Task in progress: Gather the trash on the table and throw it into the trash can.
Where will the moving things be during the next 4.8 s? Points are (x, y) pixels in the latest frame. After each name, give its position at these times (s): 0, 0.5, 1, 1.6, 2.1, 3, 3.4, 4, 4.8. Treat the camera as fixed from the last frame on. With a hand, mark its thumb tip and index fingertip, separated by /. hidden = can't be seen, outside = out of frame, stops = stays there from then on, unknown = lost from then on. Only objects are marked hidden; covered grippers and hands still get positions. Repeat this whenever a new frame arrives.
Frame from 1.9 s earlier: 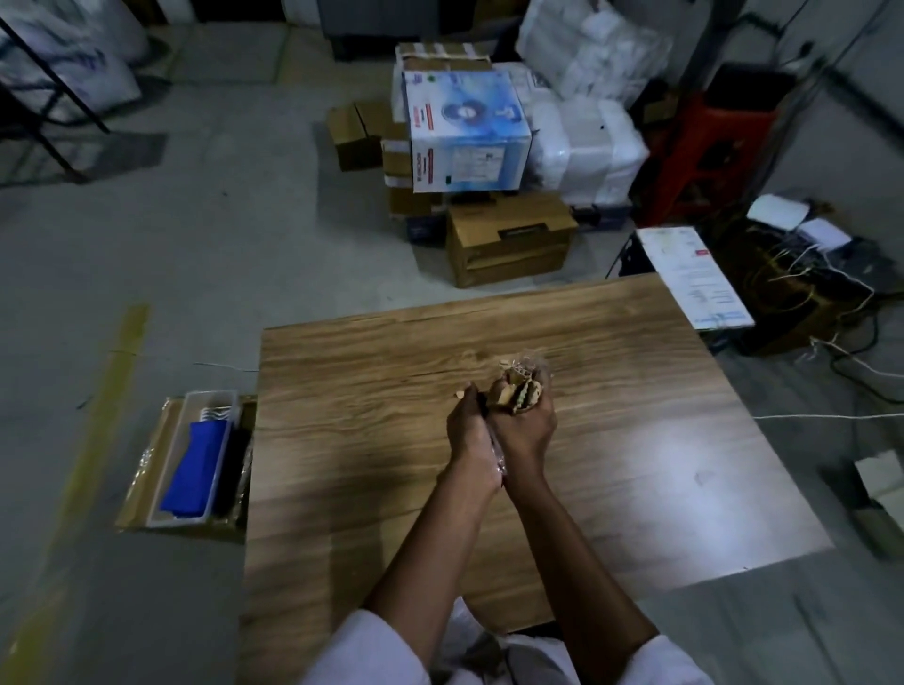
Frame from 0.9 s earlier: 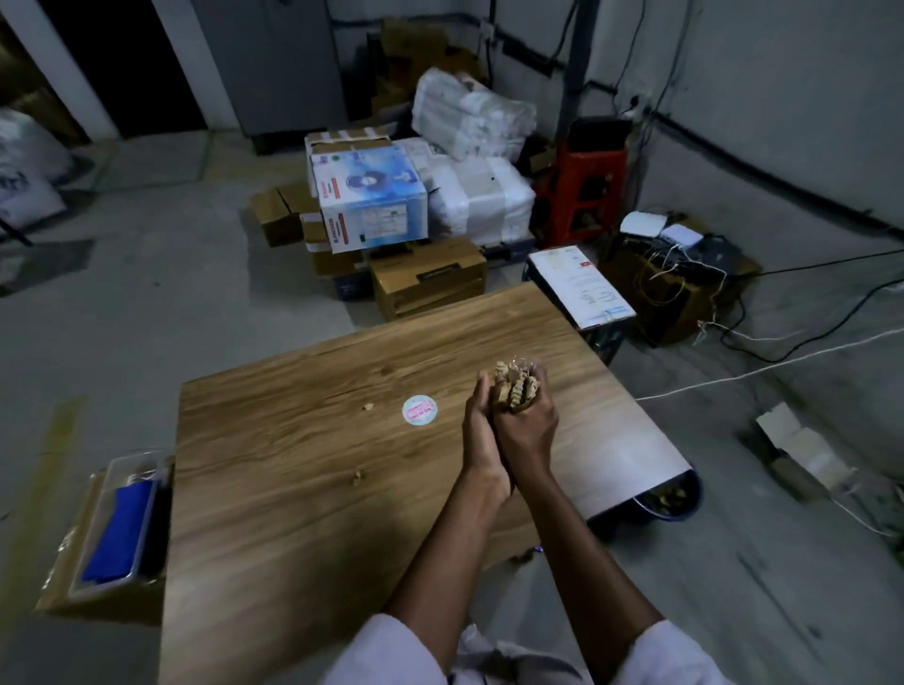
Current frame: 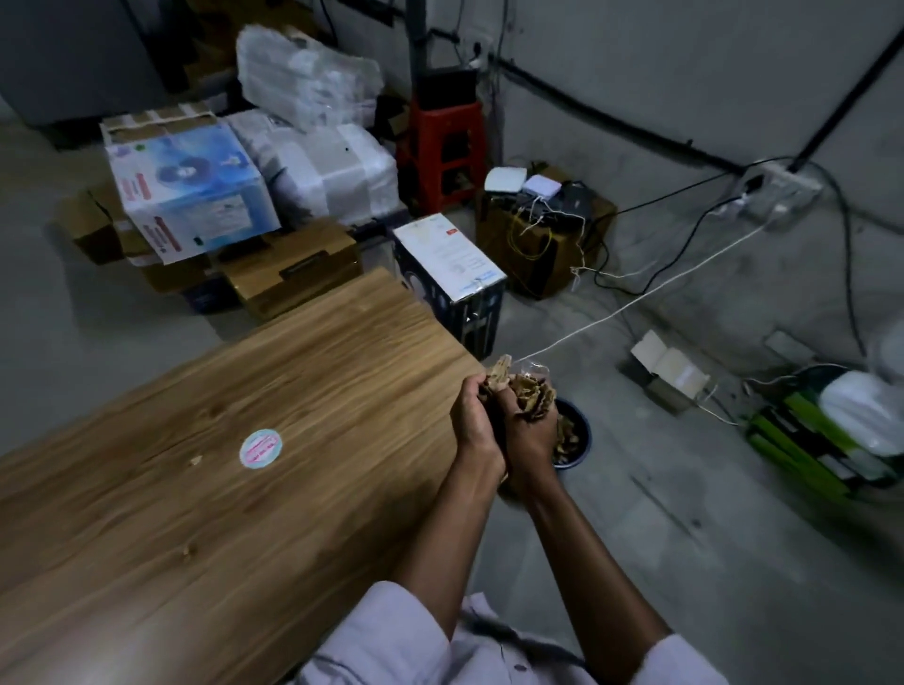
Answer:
bunch of cardboard scraps and clear plastic: (523, 390) (596, 361) (590, 377) (561, 414) (555, 408) (561, 417) stops
left hand: (488, 381)/(511, 380) (575, 356)/(591, 352) (578, 367)/(585, 376) (552, 407)/(553, 421) (540, 398)/(554, 407) (489, 342)/(505, 342) (289, 449)/(311, 436) (216, 561)/(210, 554) (222, 569)/(219, 557)
right hand: (498, 391)/(504, 388) (580, 363)/(592, 352) (580, 371)/(592, 371) (556, 403)/(566, 417) (570, 398)/(560, 413) (536, 340)/(528, 339) (331, 413)/(328, 413) (297, 476)/(294, 471) (367, 524)/(372, 509)

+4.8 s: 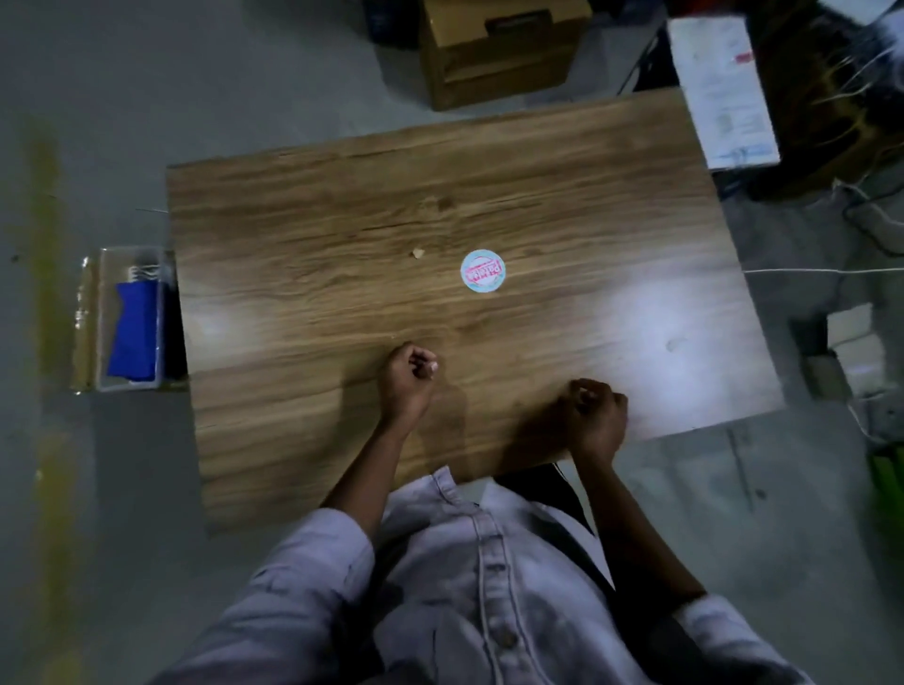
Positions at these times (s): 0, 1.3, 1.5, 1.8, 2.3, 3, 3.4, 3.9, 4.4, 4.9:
left hand: (429, 374)/(433, 365) (387, 304)/(386, 293) (394, 299)/(398, 284) (423, 266)/(422, 257) (454, 265)/(449, 247) (700, 326)/(704, 329) (812, 399)/(823, 398) (866, 402)/(879, 392) (808, 371)/(809, 368) (844, 357)/(840, 351)
right hand: (570, 401)/(577, 389) (410, 298)/(419, 293) (413, 276)/(414, 274) (432, 262)/(426, 253) (458, 271)/(469, 259) (703, 345)/(712, 333) (816, 424)/(824, 385) (866, 407)/(871, 397) (808, 383)/(806, 378) (834, 376)/(831, 370)

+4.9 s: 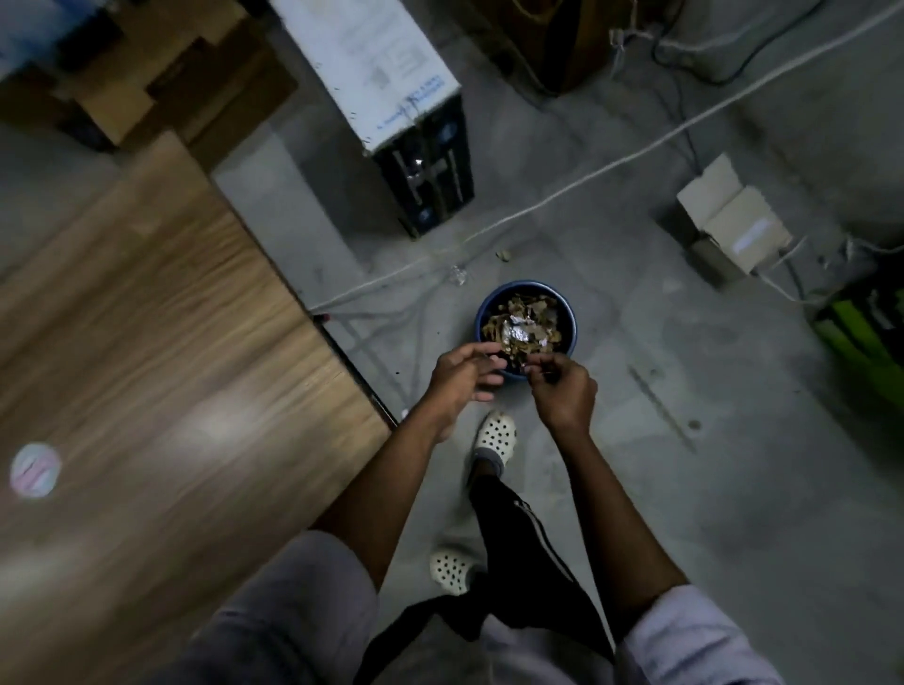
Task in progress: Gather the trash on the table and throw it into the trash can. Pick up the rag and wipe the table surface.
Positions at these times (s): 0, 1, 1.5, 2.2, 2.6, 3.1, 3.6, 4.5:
left hand: (496, 364)/(501, 352) outside outside outside outside outside outside outside
right hand: (532, 371)/(529, 363) outside outside outside outside outside outside outside

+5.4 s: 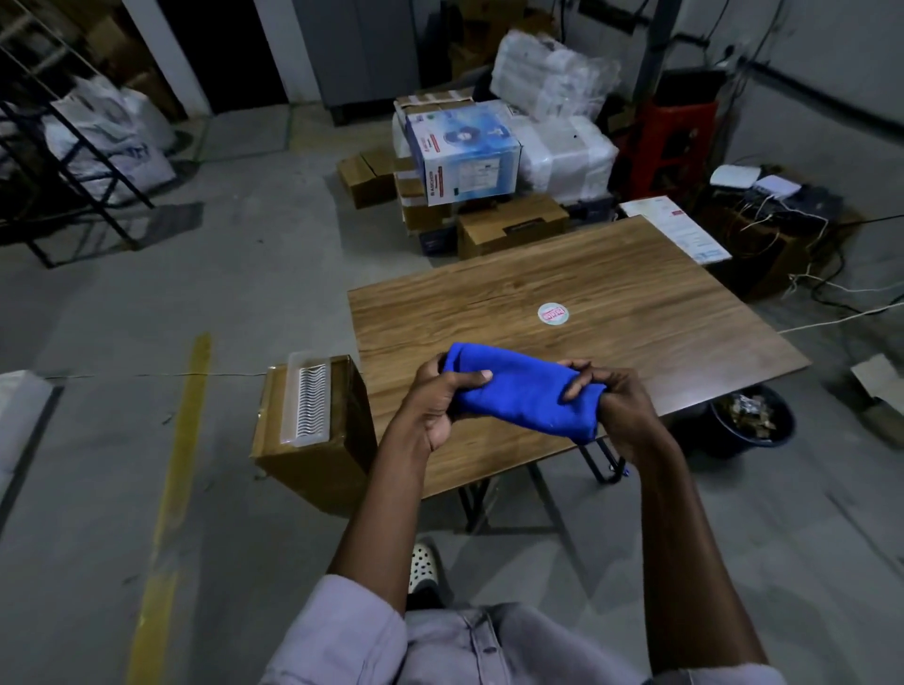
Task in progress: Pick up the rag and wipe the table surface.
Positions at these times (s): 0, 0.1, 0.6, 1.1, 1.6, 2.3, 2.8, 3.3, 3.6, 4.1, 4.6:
blue rag: (521, 390) (516, 382) (569, 394) (638, 410) (750, 396) (768, 348) (832, 332) (765, 340) (758, 346) (769, 356) (761, 348)
left hand: (491, 375)/(485, 358) (485, 377)/(469, 346) (612, 464)/(615, 408) (685, 389)/(630, 347) (774, 335)/(746, 313) (768, 311)/(746, 329) (742, 330)/(712, 344) (701, 342)/(674, 331) (702, 345)/(674, 329) stops
right hand: (580, 411)/(560, 399) (596, 416)/(558, 389) (633, 373)/(550, 374) (680, 383)/(615, 369) (786, 357)/(727, 343) (773, 315)/(747, 314) (834, 300)/(822, 307) (741, 330)/(737, 306) (729, 339)/(727, 315) (745, 347)/(743, 323) (735, 335)/(737, 313)

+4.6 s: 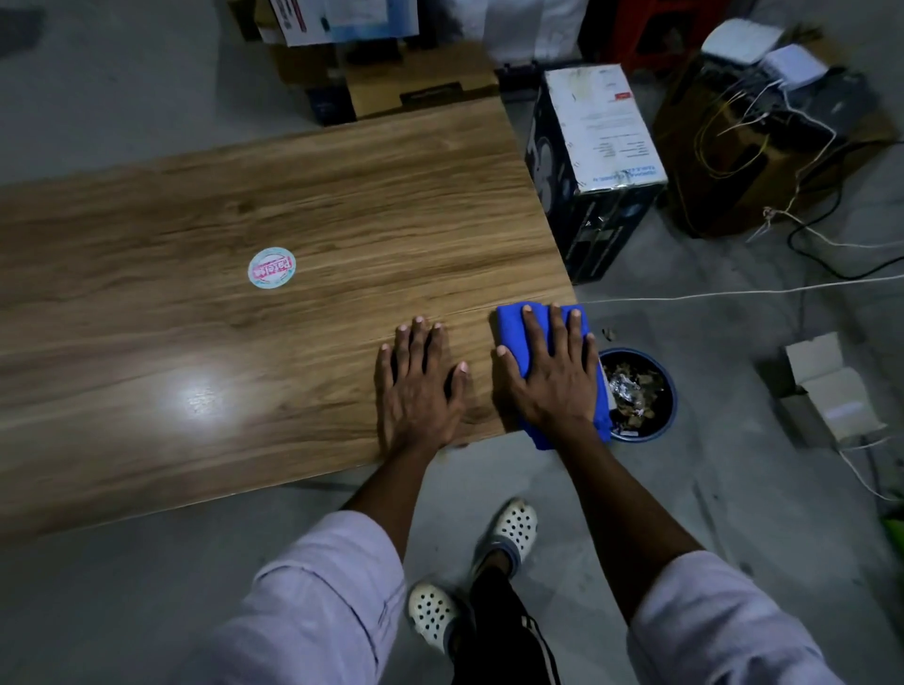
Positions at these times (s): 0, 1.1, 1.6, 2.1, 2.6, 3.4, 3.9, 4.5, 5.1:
blue rag: (552, 371) (514, 360) (557, 353) (577, 371) (534, 389) (545, 299) (546, 294) (534, 256) (523, 261)
left hand: (457, 366)/(431, 328) (439, 367)/(432, 331) (440, 366)/(434, 332) (452, 366)/(430, 329) (438, 359)/(421, 329) (437, 358)/(423, 331) (431, 268)/(421, 242) (434, 264)/(417, 234) (432, 261)/(417, 233)
right hand: (507, 350)/(536, 309) (472, 339)/(498, 300) (514, 330)/(542, 296) (537, 348)/(567, 314) (495, 379)/(505, 334) (511, 278)/(531, 248) (514, 274)/(532, 245) (500, 236)/(518, 209) (486, 244)/(507, 215)

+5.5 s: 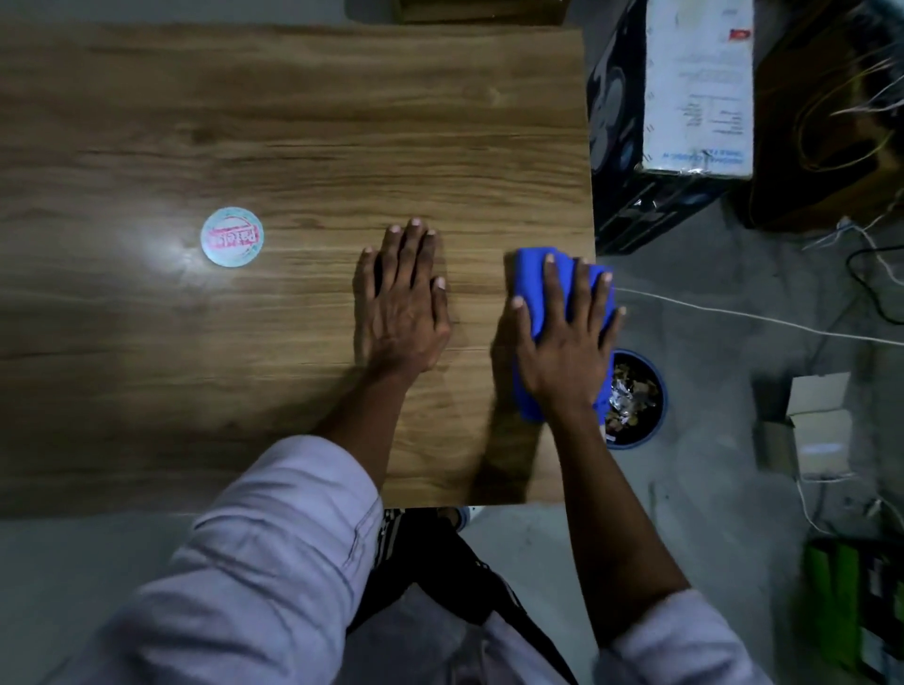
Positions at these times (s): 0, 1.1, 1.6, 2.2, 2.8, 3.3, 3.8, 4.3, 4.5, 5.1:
blue rag: (562, 335) (521, 275) (509, 227) (500, 189) (498, 176) (519, 186) (518, 183) (518, 186) (515, 186) (494, 118)
left hand: (436, 280)/(425, 230) (435, 279)/(422, 232) (441, 165)/(431, 118) stops
right hand: (525, 305)/(560, 265) (477, 253)/(505, 208) (471, 204)/(497, 161) (461, 165)/(489, 125) (462, 155)/(487, 112) (483, 165)/(515, 120) (481, 164)/(515, 119) (481, 167)/(514, 121) (477, 164)/(512, 121) (452, 113)/(463, 64)

